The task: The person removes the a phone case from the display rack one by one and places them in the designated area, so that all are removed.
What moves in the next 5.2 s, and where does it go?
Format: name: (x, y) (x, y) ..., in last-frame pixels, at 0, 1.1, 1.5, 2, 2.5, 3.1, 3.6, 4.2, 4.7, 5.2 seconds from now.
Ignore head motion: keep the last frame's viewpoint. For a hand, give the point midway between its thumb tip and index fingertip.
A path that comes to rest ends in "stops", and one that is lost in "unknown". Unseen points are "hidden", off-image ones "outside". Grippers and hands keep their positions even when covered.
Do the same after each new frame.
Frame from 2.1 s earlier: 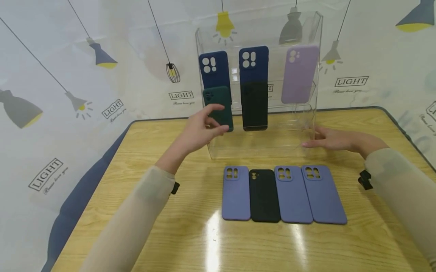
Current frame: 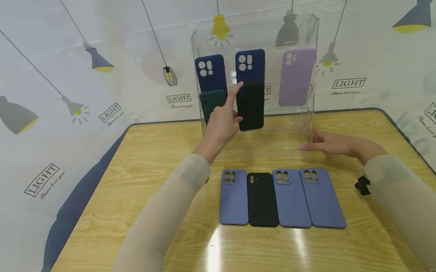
black phone case: (251, 107) (246, 118) (231, 139) (205, 176) (203, 190) (207, 196) stops
left hand: (240, 102) (236, 111) (221, 131) (199, 163) (198, 175) (203, 180) stops

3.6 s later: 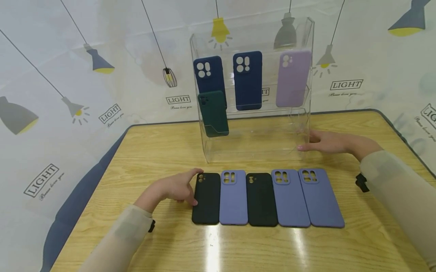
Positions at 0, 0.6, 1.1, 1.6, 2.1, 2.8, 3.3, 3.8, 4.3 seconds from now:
left hand: (203, 183) (201, 183) (202, 183) (202, 183) (204, 146) (203, 102) (211, 102) (214, 102) (211, 99)

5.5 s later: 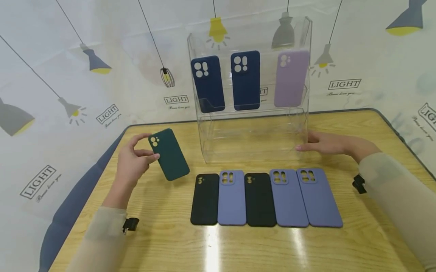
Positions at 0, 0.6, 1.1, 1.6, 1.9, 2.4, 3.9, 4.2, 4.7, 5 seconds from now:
dark green phone case: (169, 155) (179, 188) (179, 197) (180, 198) stops
left hand: (159, 143) (175, 168) (177, 176) (178, 178) (179, 179) (180, 181) (180, 172) (186, 141) (198, 75) (200, 68)

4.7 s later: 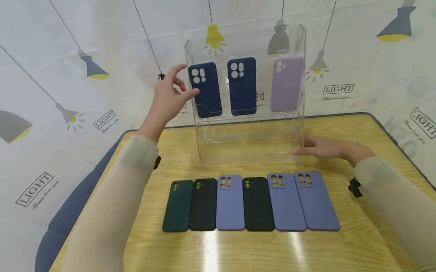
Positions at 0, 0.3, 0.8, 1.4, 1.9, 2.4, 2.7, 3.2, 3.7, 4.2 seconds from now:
navy blue phone case: (206, 90) (206, 90) (206, 90) (206, 91) (207, 92) (209, 92) (209, 92) (204, 80) (173, 81) (152, 153)
left hand: (195, 80) (197, 73) (198, 77) (197, 78) (197, 79) (200, 80) (200, 80) (191, 70) (159, 74) (147, 133)

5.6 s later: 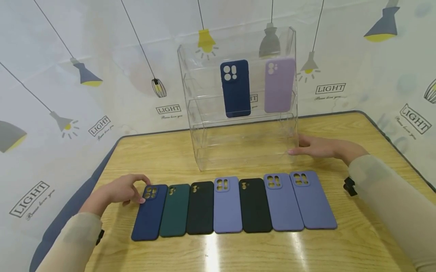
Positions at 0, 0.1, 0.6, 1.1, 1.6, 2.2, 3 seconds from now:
left hand: (153, 191) (153, 191) (164, 165) (199, 147) (203, 148) stops
right hand: (287, 142) (286, 141) (285, 140) (286, 141) (286, 140) (293, 129) (289, 71)

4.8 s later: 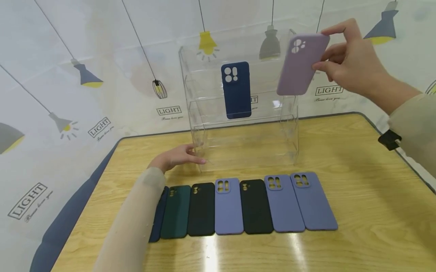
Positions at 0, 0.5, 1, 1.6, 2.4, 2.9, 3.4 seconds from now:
light pinkish-purple phone case: (302, 65) (341, 104) (342, 178) (344, 197) stops
right hand: (313, 55) (351, 89) (339, 156) (337, 176) (334, 168) (307, 113) (258, 77)

